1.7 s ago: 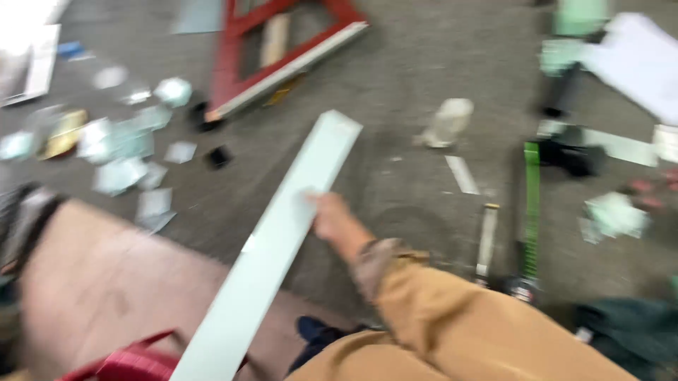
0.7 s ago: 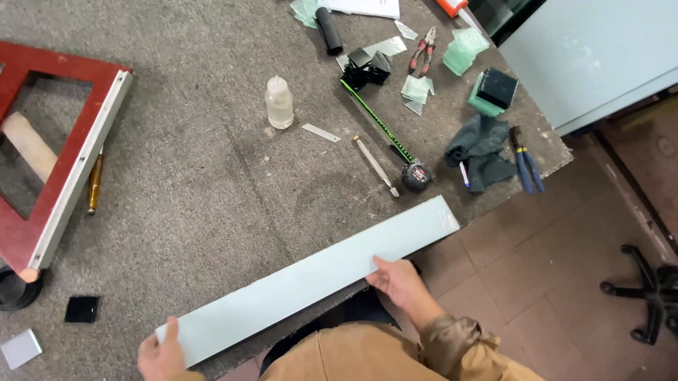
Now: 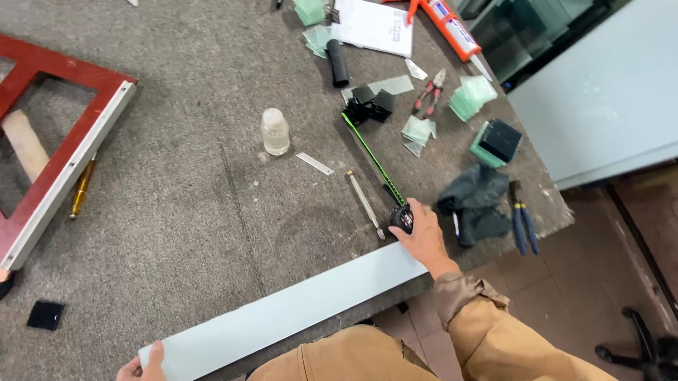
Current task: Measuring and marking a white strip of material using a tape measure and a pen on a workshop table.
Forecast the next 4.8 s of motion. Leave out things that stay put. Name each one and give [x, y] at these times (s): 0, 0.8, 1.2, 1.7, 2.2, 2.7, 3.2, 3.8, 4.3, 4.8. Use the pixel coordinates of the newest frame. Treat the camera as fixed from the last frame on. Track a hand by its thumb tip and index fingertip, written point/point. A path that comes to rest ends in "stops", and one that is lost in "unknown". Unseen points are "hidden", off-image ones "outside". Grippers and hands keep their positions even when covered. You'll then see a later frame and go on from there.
long white glass strip: [297, 307] [320, 307] [320, 307] [320, 307] [320, 307] [320, 307] [319, 303] [322, 276] stops
black tape measure with green tape: [404, 218] [371, 175] [371, 175] [371, 175] [371, 175] [365, 173] [390, 202] [372, 239] [307, 289] [303, 281]
small translucent plastic bottle: [274, 131] [274, 131] [262, 130] [220, 101] [228, 105] [228, 105] [228, 105] [228, 105] [228, 105] hidden
white marker pen with blue end: [457, 224] [457, 224] [457, 224] [453, 226] [417, 209] [369, 142] [382, 173] [353, 211] [285, 264] [305, 242]
left hand: [162, 338]/[160, 358] [275, 186]/[219, 161] [280, 135]/[255, 122] [242, 117]/[197, 94] [219, 328]/[185, 337] [222, 337]/[185, 343] [314, 333]/[285, 288] [306, 306]/[277, 268] [168, 339]/[163, 339] [179, 329]/[170, 330]
right hand: [393, 227]/[408, 201] [404, 195]/[408, 187] [496, 242]/[492, 240] [452, 233]/[459, 232] [405, 226]/[407, 221] [358, 181]/[368, 155] [389, 194]/[379, 183] [368, 244]/[352, 221] [306, 299]/[287, 274] [312, 290]/[305, 258]

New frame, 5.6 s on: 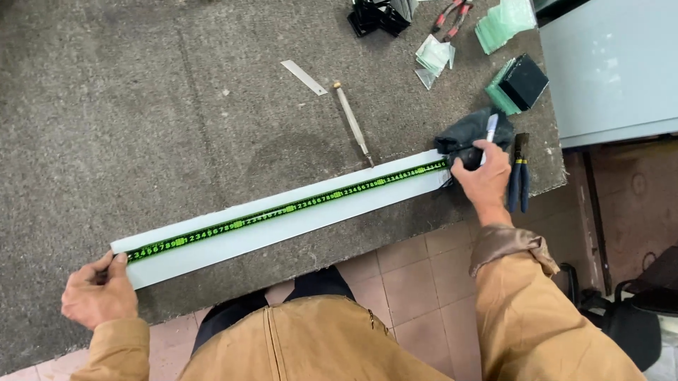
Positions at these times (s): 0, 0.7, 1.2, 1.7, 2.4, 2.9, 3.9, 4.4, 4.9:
black tape measure with green tape: [467, 159] [449, 164] [399, 205] [399, 205] hidden hidden hidden hidden hidden
white marker pen with blue end: [488, 139] [470, 180] [235, 281] [212, 322] [195, 295] [188, 281] [186, 279] [222, 273] [244, 266]
left hand: [121, 254]/[106, 254] [117, 261]/[102, 260] [112, 291]/[100, 285] [190, 347]/[185, 344] [114, 263]/[94, 274] [118, 259]/[101, 271] [115, 261]/[99, 273] [120, 262]/[102, 274] [121, 263]/[103, 272]
right hand: [459, 160]/[473, 145] [460, 173]/[462, 163] [236, 273]/[232, 281] [177, 339]/[177, 345] [174, 285]/[173, 279] [171, 267]/[170, 266] [167, 264]/[168, 263] [206, 256]/[207, 258] [230, 249]/[228, 250]

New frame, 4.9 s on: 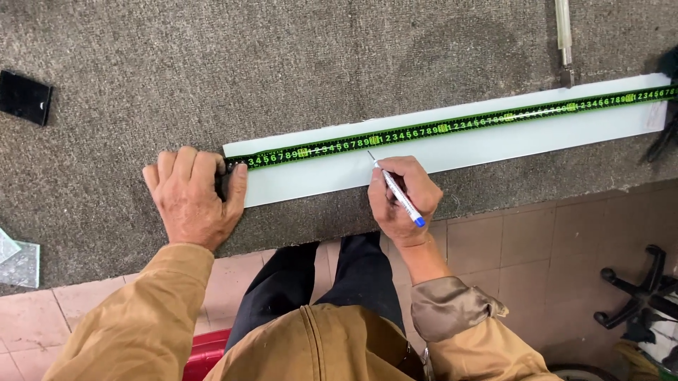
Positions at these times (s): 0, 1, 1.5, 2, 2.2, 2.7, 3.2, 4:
white marker pen with blue end: [399, 193] [393, 189] [394, 190] [454, 185] [464, 188] [463, 181] [461, 179] [474, 182]
left hand: [240, 164]/[220, 173] [240, 164]/[220, 172] [240, 165]/[219, 173] [240, 165]/[213, 178] [243, 169]/[211, 177] [229, 173]/[204, 179] [227, 173]/[206, 175] [220, 171]/[202, 175]
right hand: [380, 167]/[379, 168] [373, 164]/[372, 164] [376, 167]/[375, 167] [431, 164]/[430, 160] [440, 165]/[442, 160] [441, 159]/[444, 154] [439, 156]/[442, 151] [450, 159]/[452, 154]

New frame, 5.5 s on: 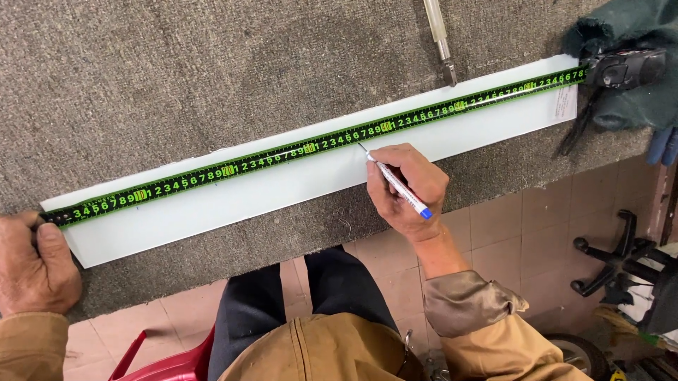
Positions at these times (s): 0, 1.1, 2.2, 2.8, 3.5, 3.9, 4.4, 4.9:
white marker pen with blue end: [399, 185] [508, 183] [469, 160] [470, 158] [548, 146] [539, 145] [539, 141] [587, 146]
left hand: [51, 222]/[50, 247] [310, 159]/[267, 148] [349, 134]/[308, 122] [347, 135]/[307, 127] [344, 133]/[305, 129] [347, 132]/[303, 128] [351, 132]/[304, 126] [346, 133]/[297, 129]
right hand: [372, 161]/[372, 157] [481, 154]/[478, 159] [444, 135]/[443, 134] [446, 135]/[446, 134] [522, 121]/[523, 119] [514, 120]/[517, 116] [513, 118]/[515, 112] [562, 114]/[560, 111]

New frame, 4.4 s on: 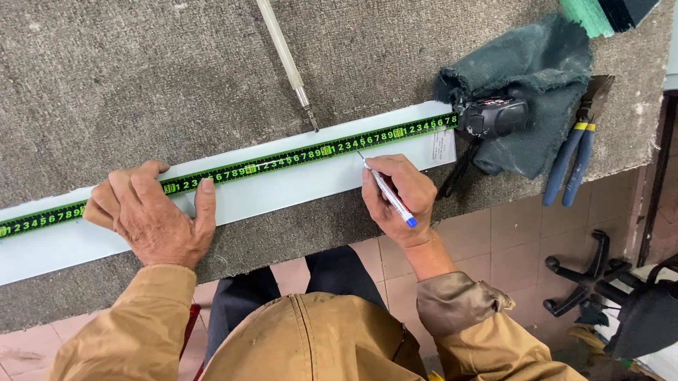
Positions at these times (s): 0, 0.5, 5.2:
white marker pen with blue end: [390, 194] [435, 201] hidden
left hand: [202, 179]/[159, 172] [203, 178]/[158, 172] outside
right hand: [367, 170]/[368, 164] [411, 168]/[412, 164] unknown

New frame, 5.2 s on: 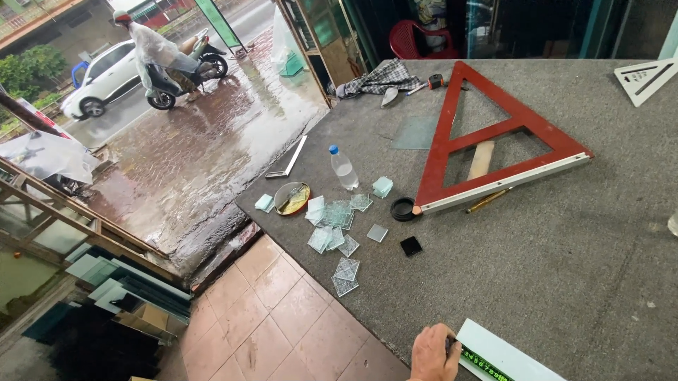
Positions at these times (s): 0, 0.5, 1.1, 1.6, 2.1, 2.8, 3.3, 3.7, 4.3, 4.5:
left hand: [457, 342]/[450, 341] [464, 343]/[449, 339] [463, 348]/[445, 331] [476, 355]/[456, 333] [476, 352]/[455, 330] [475, 353]/[455, 331] [476, 353]/[455, 331] [476, 353]/[455, 332] [462, 347]/[453, 333] [464, 348]/[455, 333]

